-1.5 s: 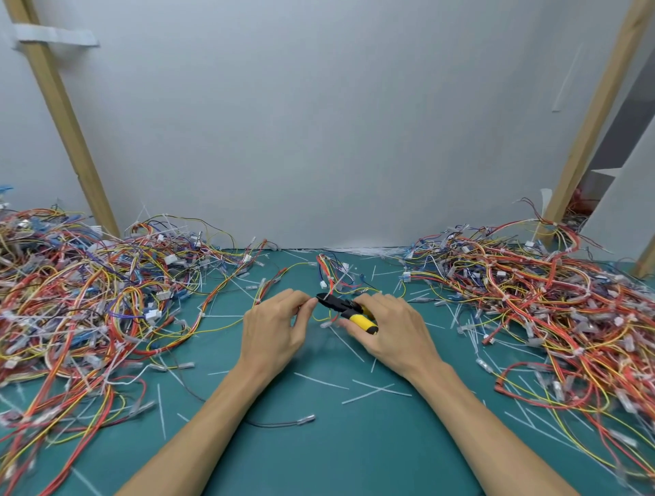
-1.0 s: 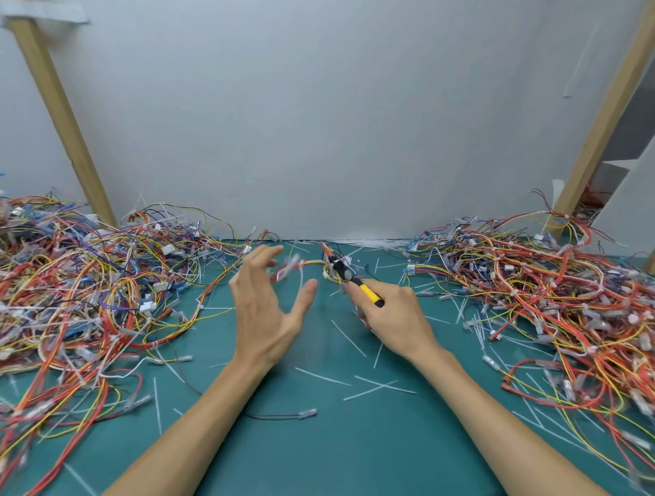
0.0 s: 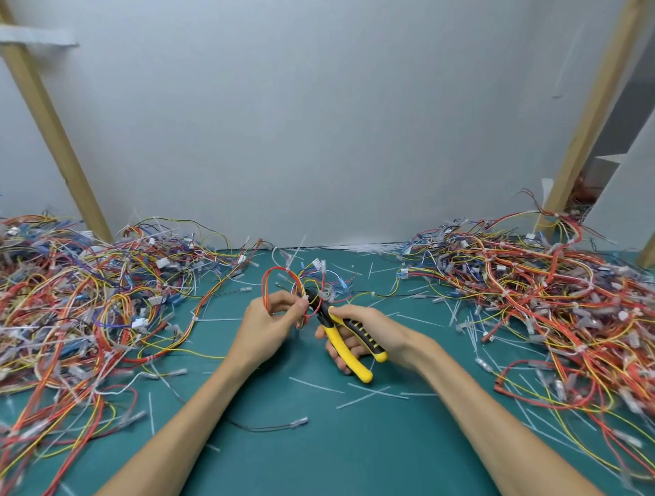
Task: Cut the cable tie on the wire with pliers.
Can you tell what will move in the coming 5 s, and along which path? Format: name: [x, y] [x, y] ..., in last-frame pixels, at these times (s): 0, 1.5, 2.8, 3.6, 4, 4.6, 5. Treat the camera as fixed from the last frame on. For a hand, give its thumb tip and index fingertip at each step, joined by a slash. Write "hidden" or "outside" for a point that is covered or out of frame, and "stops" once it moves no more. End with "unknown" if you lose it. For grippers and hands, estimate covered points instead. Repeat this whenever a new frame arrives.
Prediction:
yellow and black cutting pliers: [338, 330] [308, 310] stops
red and yellow wire harness: [300, 286] [275, 283] stops
left hand: [305, 301]/[305, 314] [281, 295]/[283, 298] [294, 303]/[291, 307] [283, 297]/[279, 296] [292, 303]/[290, 306] [283, 297]/[282, 297] [282, 296]/[282, 296]
right hand: [328, 307]/[318, 342] [303, 317]/[307, 294] [313, 319]/[314, 307] [309, 317]/[310, 305] stops

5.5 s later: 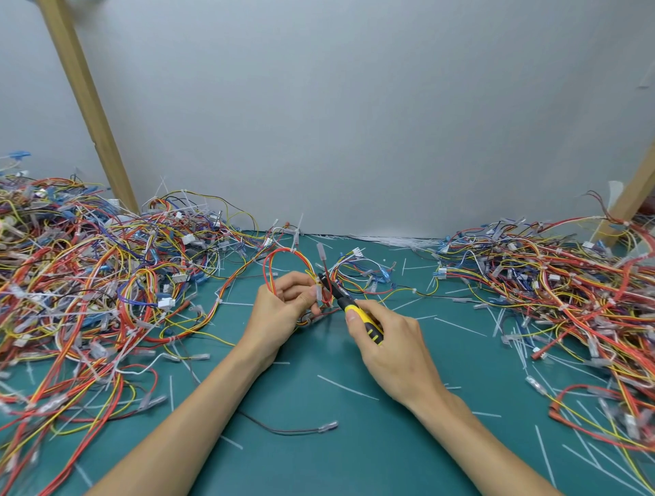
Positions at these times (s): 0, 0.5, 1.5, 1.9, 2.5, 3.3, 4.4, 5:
yellow and black cutting pliers: [350, 306] [350, 306] [353, 306] [353, 307] [356, 306] [355, 307] [407, 292] [422, 289]
red and yellow wire harness: [311, 273] [312, 274] [312, 274] [317, 275] [319, 276] [318, 278] [336, 281] [336, 279]
left hand: [317, 291]/[318, 293] [318, 293]/[318, 295] [319, 290]/[320, 293] [325, 296]/[324, 298] [328, 295]/[327, 298] [329, 297]/[326, 301] [341, 306]/[340, 305] [340, 306]/[339, 304]
right hand: [349, 310]/[351, 318] [350, 312]/[361, 330] [350, 309]/[364, 331] [353, 309]/[359, 323] [351, 311]/[367, 329] [351, 314]/[365, 328] [415, 282]/[386, 294] [435, 276]/[391, 284]

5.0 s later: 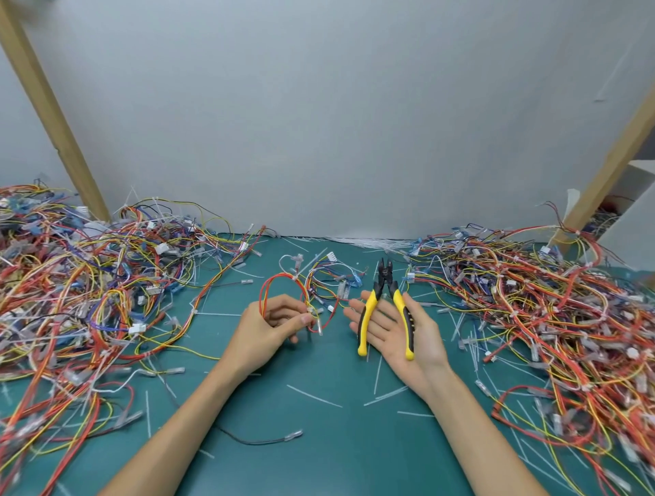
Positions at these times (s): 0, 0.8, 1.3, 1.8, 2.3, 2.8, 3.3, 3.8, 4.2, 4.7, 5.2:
yellow and black cutting pliers: [386, 302] [392, 307] [394, 310] [386, 306] [387, 308] [383, 313] [375, 318] [377, 315] [378, 324] [366, 323] [369, 334]
right hand: [398, 290]/[358, 297] [382, 310]/[364, 294] [389, 332]/[379, 324] [391, 338]/[383, 321] [391, 339]/[371, 317] [391, 332]/[367, 306] [379, 336]/[377, 324] [378, 329]/[379, 323] [380, 333]/[373, 327] [372, 341]/[361, 317] [370, 341]/[346, 322]

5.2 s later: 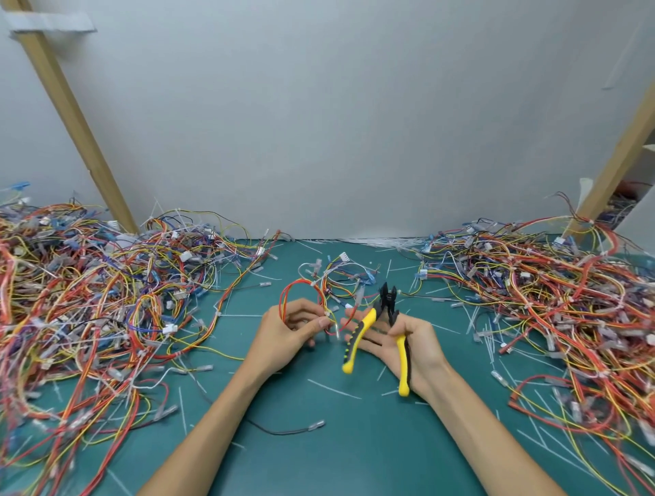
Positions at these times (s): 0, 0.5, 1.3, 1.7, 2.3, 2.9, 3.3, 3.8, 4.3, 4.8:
yellow and black cutting pliers: [383, 327] [415, 298] [404, 330] [420, 318] [374, 326] stops
red and yellow wire harness: [322, 298] [325, 300] [337, 358] [341, 316] [335, 308] [343, 314] [345, 314] [348, 313] stops
left hand: [327, 322]/[326, 321] [328, 291]/[324, 282] [326, 373]/[339, 387] [338, 327]/[349, 326] [335, 318]/[338, 309] [343, 323]/[347, 315] [346, 327]/[351, 320] stops
right hand: [385, 334]/[361, 317] [418, 268]/[396, 280] [379, 328]/[380, 353] [411, 341]/[426, 331] [386, 348]/[392, 323] [380, 348]/[391, 322] [384, 349]/[393, 337] [388, 350]/[396, 341] [387, 351]/[394, 332] [389, 348]/[397, 341]

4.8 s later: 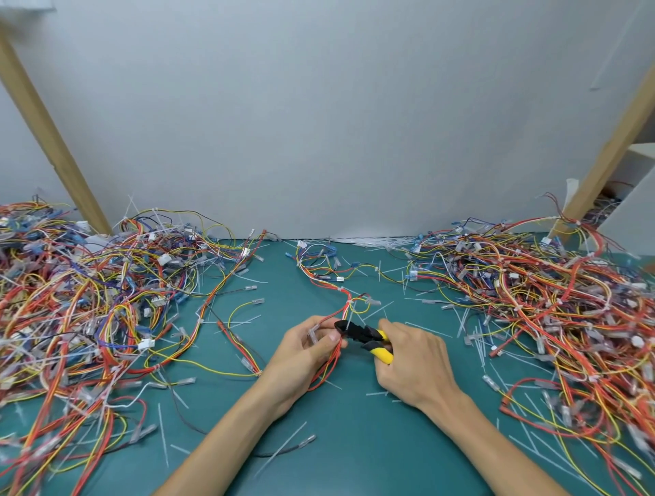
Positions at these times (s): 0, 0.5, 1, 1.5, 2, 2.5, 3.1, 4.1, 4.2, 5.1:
left hand: [340, 336]/[345, 330] [340, 337]/[348, 330] [339, 336]/[346, 328] [338, 338]/[346, 327] [339, 339]/[347, 326] [340, 336]/[345, 329] [339, 334]/[344, 329] [338, 335]/[343, 325] [336, 335]/[341, 325] [337, 336]/[337, 347]
right hand: [380, 356]/[389, 348] [380, 361]/[389, 349] [382, 357]/[390, 348] [380, 353]/[390, 348] [380, 353]/[391, 349] [380, 354]/[392, 351] [383, 358]/[390, 348] [378, 350]/[393, 351] [375, 350]/[383, 341] [359, 347]/[372, 330]

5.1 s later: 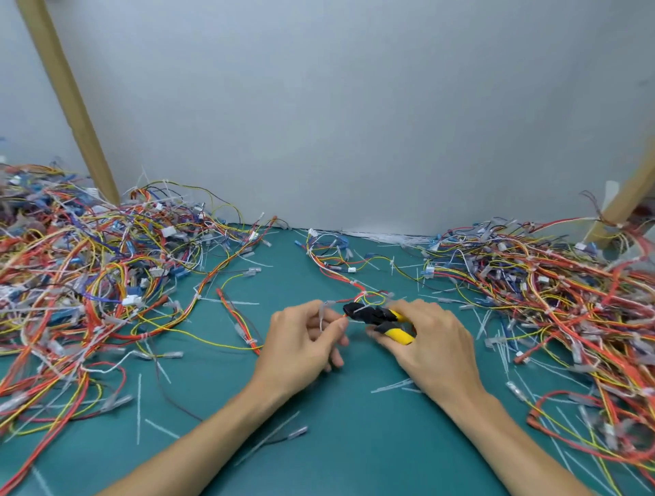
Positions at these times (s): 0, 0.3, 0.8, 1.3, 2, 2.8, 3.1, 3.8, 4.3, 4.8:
right hand: [366, 335]/[381, 319] [373, 344]/[390, 328] [382, 343]/[395, 336] [385, 346]/[403, 338] [386, 343]/[401, 338] [383, 343]/[398, 337] [386, 345]/[403, 341] [384, 344]/[386, 314] [378, 350]/[391, 323] [388, 352]/[393, 328]

